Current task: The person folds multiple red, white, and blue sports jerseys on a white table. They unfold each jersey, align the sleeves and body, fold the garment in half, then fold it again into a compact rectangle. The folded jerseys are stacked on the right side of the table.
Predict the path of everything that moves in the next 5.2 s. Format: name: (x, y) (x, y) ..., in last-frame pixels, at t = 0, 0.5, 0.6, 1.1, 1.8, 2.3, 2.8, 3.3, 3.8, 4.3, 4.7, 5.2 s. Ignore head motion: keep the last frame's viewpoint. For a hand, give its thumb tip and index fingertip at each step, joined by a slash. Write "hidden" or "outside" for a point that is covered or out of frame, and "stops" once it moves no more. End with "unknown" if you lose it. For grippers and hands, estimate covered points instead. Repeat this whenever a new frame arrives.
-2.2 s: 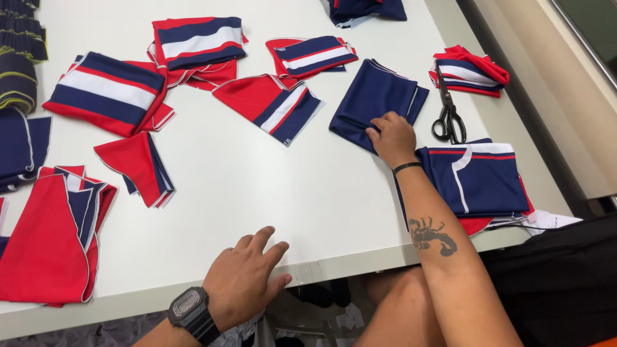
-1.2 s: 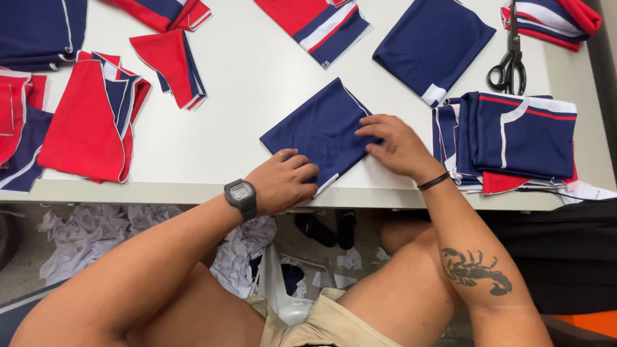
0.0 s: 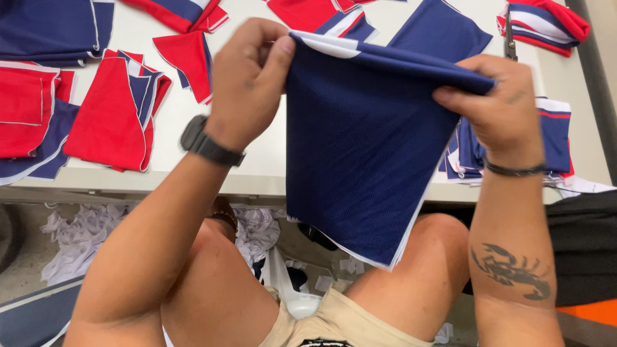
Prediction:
navy folded fabric piece: (366, 149) (340, 116) (340, 116) (324, 125) (333, 124) (337, 124) (341, 125) (352, 124) (344, 132) (344, 132) (347, 120) (346, 114)
left hand: (286, 43)/(285, 45) (277, 124)/(272, 113) (270, 143)/(266, 137) (300, 209)/(297, 206) (314, 201)/(312, 197) (312, 199)/(312, 199) (309, 202)/(309, 204) (299, 179)/(296, 158) (260, 130)/(260, 128) (201, 78)/(187, 69) (298, 73)/(298, 58) (294, 82)/(289, 67)
right hand: (437, 96)/(445, 84) (364, 122)/(373, 100) (333, 175)/(337, 155) (321, 196)/(319, 185) (326, 195)/(324, 186) (328, 195)/(326, 188) (328, 197)/(326, 189) (336, 208)/(333, 180) (358, 162)/(360, 136) (372, 137)/(370, 130) (383, 89)/(386, 76) (328, 152)/(311, 144)

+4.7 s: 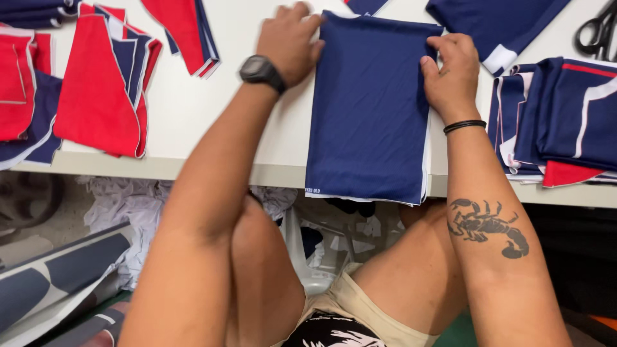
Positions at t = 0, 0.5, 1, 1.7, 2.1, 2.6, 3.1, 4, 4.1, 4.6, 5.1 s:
navy folded fabric piece: (372, 108) (369, 110) (378, 107) (380, 108) (375, 112) (361, 131) stops
left hand: (315, 45)/(315, 24) (310, 58)/(304, 37) (283, 70)/(280, 47) (279, 75)/(275, 55) (266, 73)/(265, 57) (198, 68)/(185, 59) (201, 76)/(183, 63) (213, 71)/(197, 45) (212, 72)/(193, 41) (91, 85)/(67, 77) outside
right hand: (423, 64)/(429, 46) (345, 156)/(324, 147) (368, 167)/(356, 167) (371, 167)/(363, 166) (329, 178)/(318, 171) (330, 183)/(318, 165) (357, 145)/(355, 118) (355, 149)/(361, 121) (355, 149)/(361, 121) (353, 151)/(356, 119) (349, 153)/(348, 115)

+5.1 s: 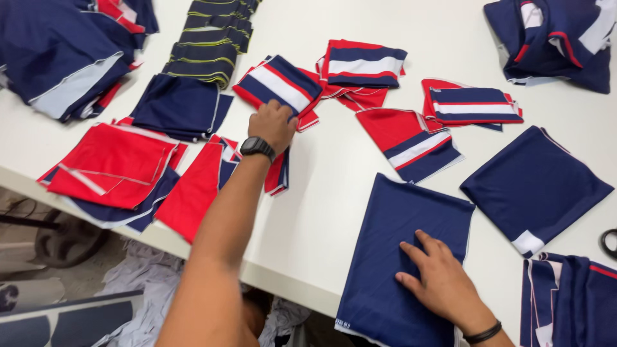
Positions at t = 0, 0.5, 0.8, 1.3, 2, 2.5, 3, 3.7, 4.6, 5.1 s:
red, white and navy striped jersey piece: (279, 87) (285, 66) (289, 58) (289, 83) (236, 36) (258, 98) stops
red, white and navy striped jersey piece: hidden hidden hidden hidden (294, 81) (300, 69) (305, 58) (410, 248) (371, 267) (364, 260)
left hand: (295, 122)/(286, 115) (268, 40)/(264, 44) (277, 35)/(270, 35) (308, 102)/(295, 86) (243, 43)/(223, 27) (314, 92)/(310, 68) (287, 45)/(288, 48) (388, 228)/(393, 234) (304, 226)/(304, 218) (433, 273)/(434, 263)
right hand: (399, 277)/(402, 241) (395, 277)/(402, 244) (395, 278)/(403, 242) (397, 278)/(404, 241) (398, 278)/(407, 244) (400, 280)/(408, 243) (399, 280)/(406, 242) (447, 269)/(420, 240) (440, 280)/(463, 260) (451, 276)/(460, 258)

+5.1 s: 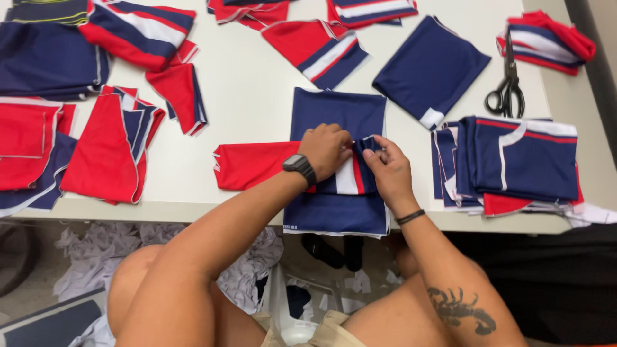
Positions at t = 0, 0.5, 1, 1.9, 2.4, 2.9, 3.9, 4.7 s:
red, white and navy striped jersey piece: (294, 166) (299, 200) (293, 210) (292, 245) (211, 231) (287, 93) (304, 147) (298, 174)
left hand: (351, 153)/(350, 145) (312, 269)/(329, 250) (335, 282)/(343, 269) (239, 316)/(246, 291) (41, 235)/(30, 218) (103, 37)/(102, 47) (233, 223)/(236, 216) (214, 221)/(214, 215)
right hand: (366, 152)/(372, 137) (373, 172)/(372, 145) (370, 183)/(364, 177) (382, 221)/(366, 203) (364, 136)/(364, 122) (471, 19)/(469, 3) (398, 207)/(393, 198) (424, 196)/(420, 186)

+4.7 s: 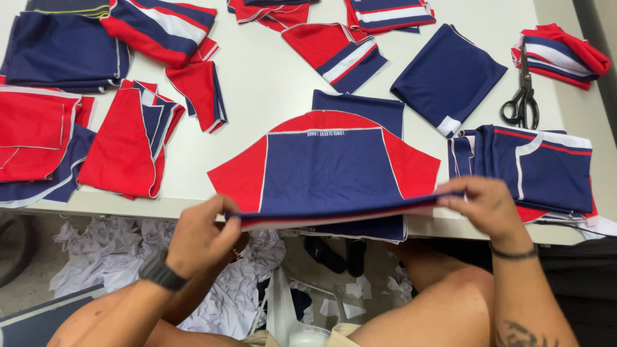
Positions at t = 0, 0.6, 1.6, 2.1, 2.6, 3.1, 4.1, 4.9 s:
red, white and navy striped jersey piece: (159, 31) (159, 31) (156, 20) outside (169, 132) (178, 141) stops
red, white and navy striped jersey piece: (326, 173) (317, 157) (231, 87) stops
red, white and navy striped jersey piece: hidden hidden hidden outside outside outside (352, 165) (308, 183)
left hand: (235, 217)/(235, 211) (261, 157)/(253, 149) (184, 53)/(161, 47) outside (151, 63)/(151, 63) (167, 21)/(161, 20) (359, 215)/(353, 195) (224, 220)/(208, 212)
right hand: (442, 202)/(438, 192) (390, 132)/(398, 113) (382, 140)/(386, 123) (379, 112)/(384, 98) (349, 115)/(356, 92) (369, 117)/(374, 97) (378, 171)/(376, 163) (356, 177)/(364, 170)

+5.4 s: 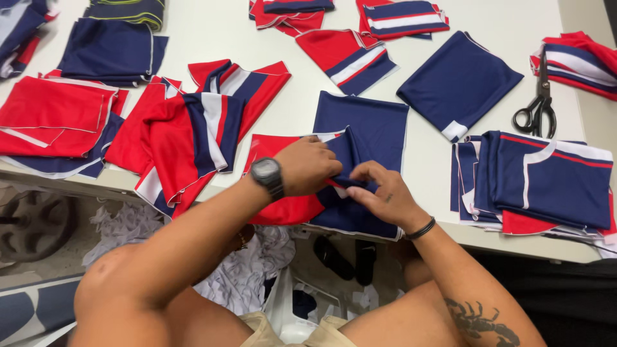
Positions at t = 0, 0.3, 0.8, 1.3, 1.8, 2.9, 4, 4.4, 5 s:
red, white and navy striped jersey piece: (294, 181) (284, 189) (342, 110) (354, 128) (343, 123) (357, 113) (384, 110) (363, 152) (371, 148)
left hand: (328, 180)/(332, 176) (254, 205)/(243, 185) (263, 39)/(255, 31) (288, 175)/(299, 168) (282, 177)/(285, 179) (291, 163)/(299, 159) (270, 84)/(279, 77) (302, 75)/(306, 77) (359, 109)/(359, 110)
right hand: (349, 194)/(353, 175) (360, 183)/(355, 175) (452, 53)/(452, 42) (431, 196)/(426, 188) (394, 154)/(392, 148) (370, 196)/(376, 170) (536, 129)/(542, 124) (478, 105)/(481, 106) (407, 133)/(405, 129)

